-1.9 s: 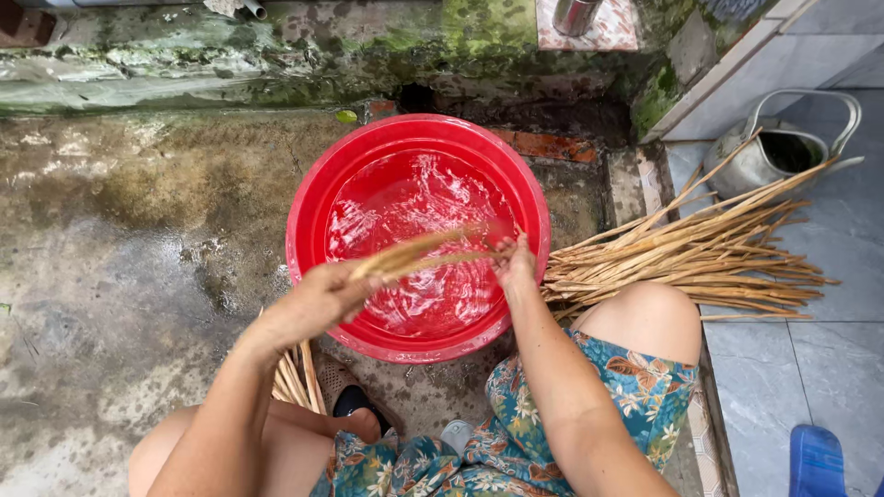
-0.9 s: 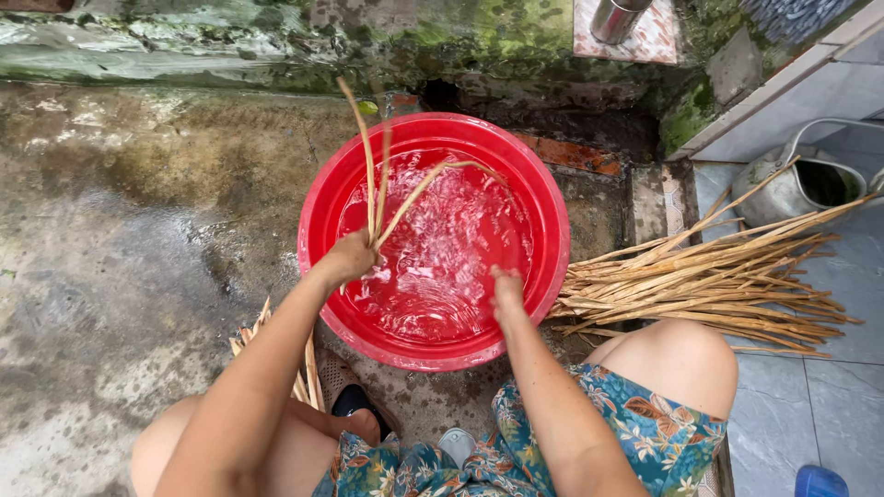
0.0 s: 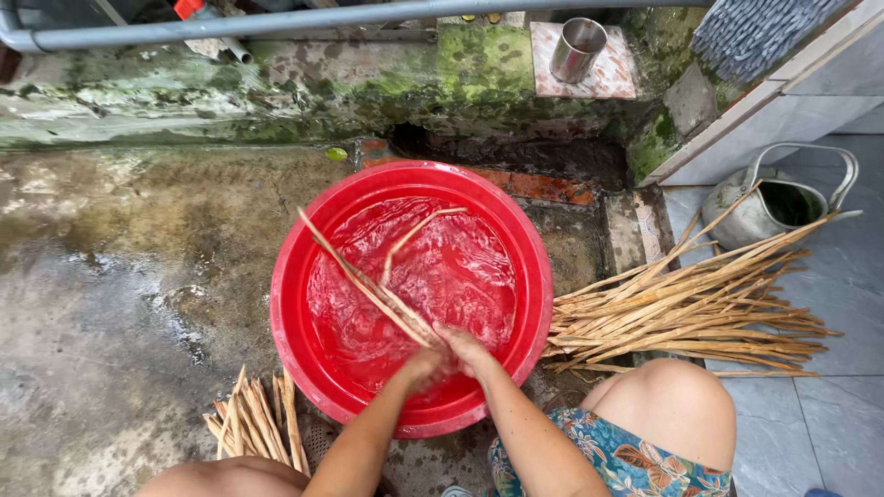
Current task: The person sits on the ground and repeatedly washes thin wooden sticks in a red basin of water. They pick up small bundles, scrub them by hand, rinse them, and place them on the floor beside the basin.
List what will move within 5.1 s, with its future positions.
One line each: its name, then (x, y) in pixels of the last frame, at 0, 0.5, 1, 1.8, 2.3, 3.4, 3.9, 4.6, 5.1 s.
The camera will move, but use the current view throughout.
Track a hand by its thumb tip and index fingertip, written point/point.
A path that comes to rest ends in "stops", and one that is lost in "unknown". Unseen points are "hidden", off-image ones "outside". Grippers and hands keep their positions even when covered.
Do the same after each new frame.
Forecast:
small bundle of thin tan sticks: (380, 293) (461, 328) (427, 298) (411, 269) (455, 291) (390, 261) (472, 322) (455, 321) (440, 312)
left hand: (445, 352)/(444, 362) (446, 385)/(436, 400) (433, 349)/(437, 377) (410, 336)/(418, 349) (424, 360)/(435, 379) (378, 336)/(396, 353) (464, 407)/(461, 436) (462, 400)/(457, 427) (388, 362)/(391, 371)
right hand: (431, 324)/(436, 330) (479, 287)/(464, 293) (411, 301)/(394, 300) (437, 267)/(419, 271) (535, 227)/(510, 232) (500, 242)/(462, 255) (463, 261)/(456, 263) (453, 280)/(444, 278) (530, 256)/(495, 266)

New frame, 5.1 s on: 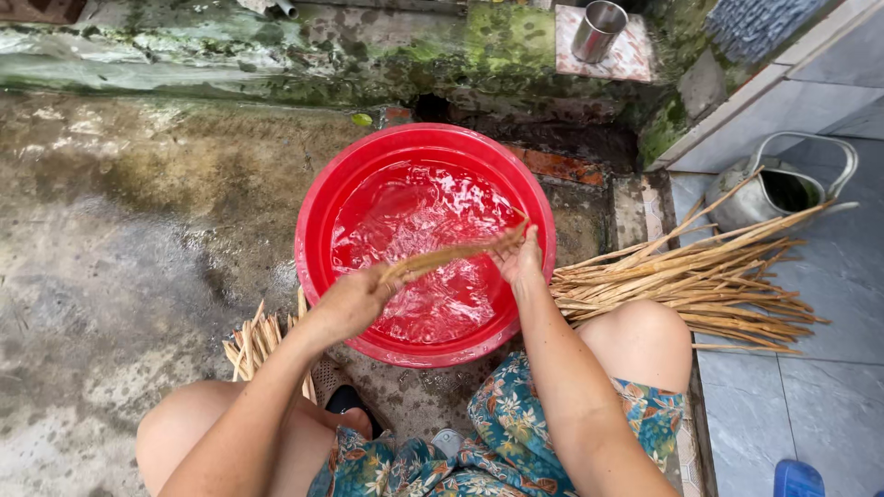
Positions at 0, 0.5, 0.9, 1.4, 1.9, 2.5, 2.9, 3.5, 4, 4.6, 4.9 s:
small bundle of thin tan sticks: (449, 255) (456, 280) (430, 244) (398, 216) (380, 223) (387, 246) (432, 209) (667, 274) (656, 262) hidden hidden
left hand: (400, 284)/(401, 296) (448, 327)/(445, 350) (369, 260)/(372, 277) (404, 294)/(395, 284) (425, 294)/(430, 301) (413, 248)/(433, 250) (378, 157)/(368, 150) (589, 233)/(585, 202) (188, 251)/(184, 242) (248, 415)/(202, 429) (292, 399)/(236, 413)
right hand: (536, 218)/(503, 225) (450, 244)/(444, 248) (528, 236)/(508, 243) (418, 295)/(421, 284) (433, 289)/(444, 281) (444, 300)/(446, 304) (532, 274)/(524, 268) (591, 306)/(574, 305) (573, 298)/(587, 307) (564, 267)/(572, 257) (563, 269)/(574, 257)

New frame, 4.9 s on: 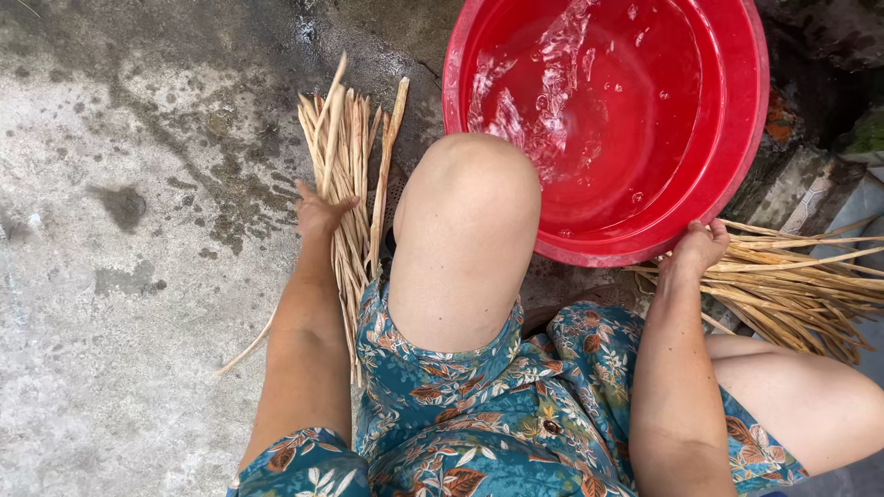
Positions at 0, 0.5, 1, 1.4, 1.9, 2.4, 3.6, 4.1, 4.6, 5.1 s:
small bundle of thin tan sticks: (320, 207) (307, 198) (298, 157) outside (641, 37) (585, 48) (625, 45) (700, 72) (588, 68) (727, 86)
left hand: (362, 200)/(298, 183) (329, 183)/(316, 184) (322, 142)/(313, 148) (482, 54)/(483, 54) (591, 106)/(605, 75) (537, 153)/(523, 135) outside (714, 100)/(675, 139) outside (670, 54)/(628, 102)
right hand: (697, 217)/(716, 211) (688, 212)/(716, 205) (695, 204)/(731, 199) (583, 168)/(692, 115) (590, 150)/(596, 141) (587, 161)/(580, 168) (706, 203)/(690, 206) (662, 156)/(641, 159) (643, 209)/(621, 220) (698, 162)/(671, 161)

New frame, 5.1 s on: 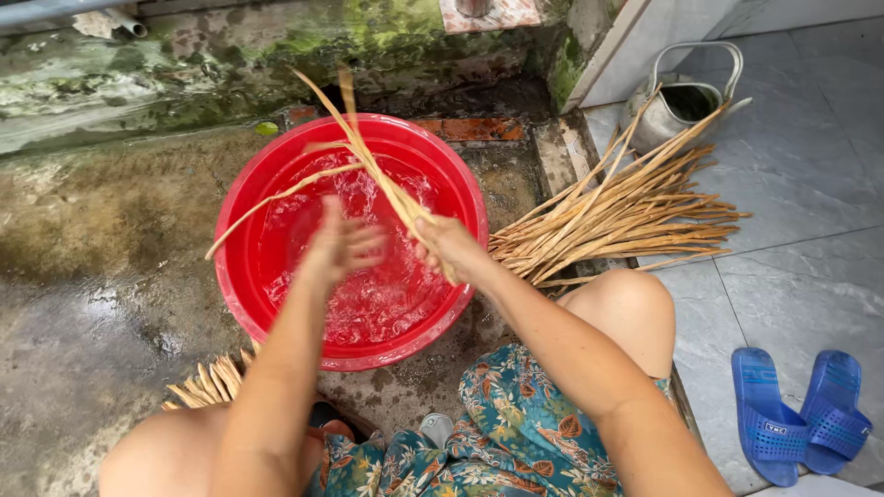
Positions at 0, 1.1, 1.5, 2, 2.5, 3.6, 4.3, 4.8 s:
small bundle of thin tan sticks: (380, 179) (358, 178) (319, 194) (247, 257) (343, 192) (386, 167) (358, 179) (347, 188)
left hand: (327, 197)/(360, 224) (145, 185)/(170, 200) (317, 191)/(331, 197) (71, 206)/(112, 202) (380, 205)/(396, 224) (129, 216)/(160, 230) (389, 208)/(405, 206) (381, 205)/(396, 202)
right hand: (415, 225)/(405, 236) (407, 233)/(399, 235) (357, 263)/(355, 269) (412, 278)/(414, 289) (374, 251)/(369, 261) (437, 217)/(431, 223) (398, 230)/(394, 253) (395, 221)/(395, 223)

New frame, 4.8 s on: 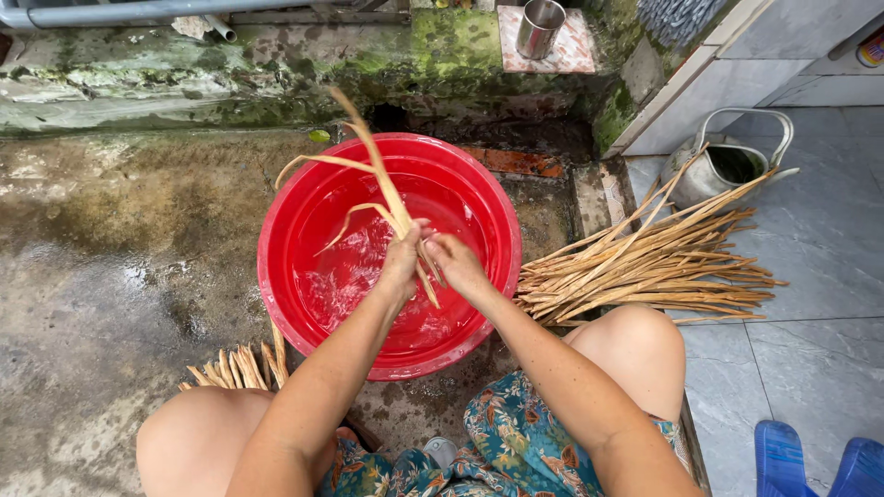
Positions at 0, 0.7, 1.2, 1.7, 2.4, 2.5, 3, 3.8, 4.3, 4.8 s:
small bundle of thin tan sticks: (392, 204) (398, 190) (389, 202) (464, 250) (461, 261) (479, 267) (334, 226) (422, 258) (365, 242) (349, 250)
left hand: (421, 225)/(436, 224) (402, 209)/(424, 205) (405, 220)/(419, 231) (457, 298)/(466, 310) (461, 311)/(460, 346) (454, 311)/(452, 348) (333, 261)/(356, 274) (406, 290)/(419, 316) (400, 262)/(420, 262) (392, 261)/(402, 257)
right hand: (432, 242)/(430, 243) (416, 242)/(411, 217) (427, 227)/(427, 215) (460, 213)/(451, 214) (462, 214)/(453, 213) (492, 211)/(483, 203) (537, 194)/(516, 212) (506, 209)/(489, 215) (428, 254)/(401, 260) (424, 266)/(401, 268)

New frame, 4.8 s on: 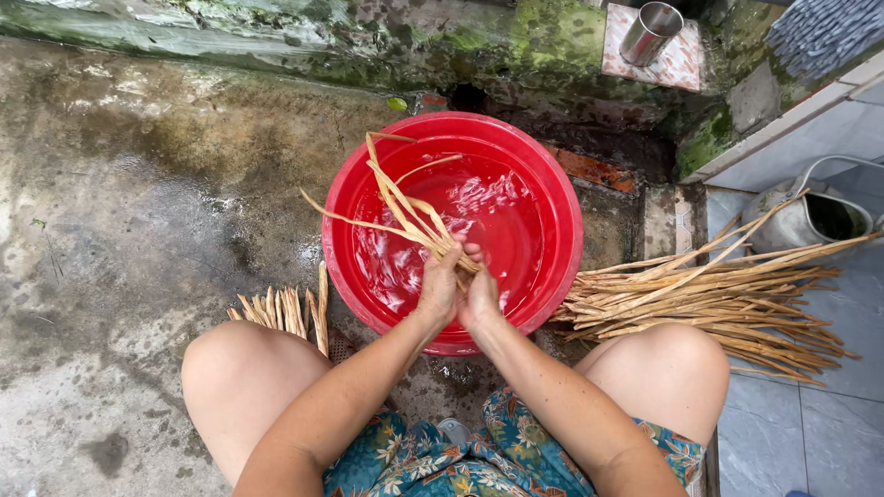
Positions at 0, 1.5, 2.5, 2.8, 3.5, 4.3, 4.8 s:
small bundle of thin tan sticks: (412, 221) (412, 181) (430, 211) (440, 206) (448, 223) (417, 206) (461, 270)
left hand: (452, 241)/(462, 238) (361, 214)/(374, 234) (404, 267)/(399, 272) (424, 276)/(415, 276) (485, 306)/(481, 324) (396, 249)/(397, 270) (428, 289)/(415, 308)
right hand: (479, 253)/(454, 249) (553, 205)/(521, 217) (498, 255)/(500, 259) (428, 267)/(427, 258) (448, 270)/(445, 271) (476, 229)/(464, 242) (488, 234)/(484, 231)

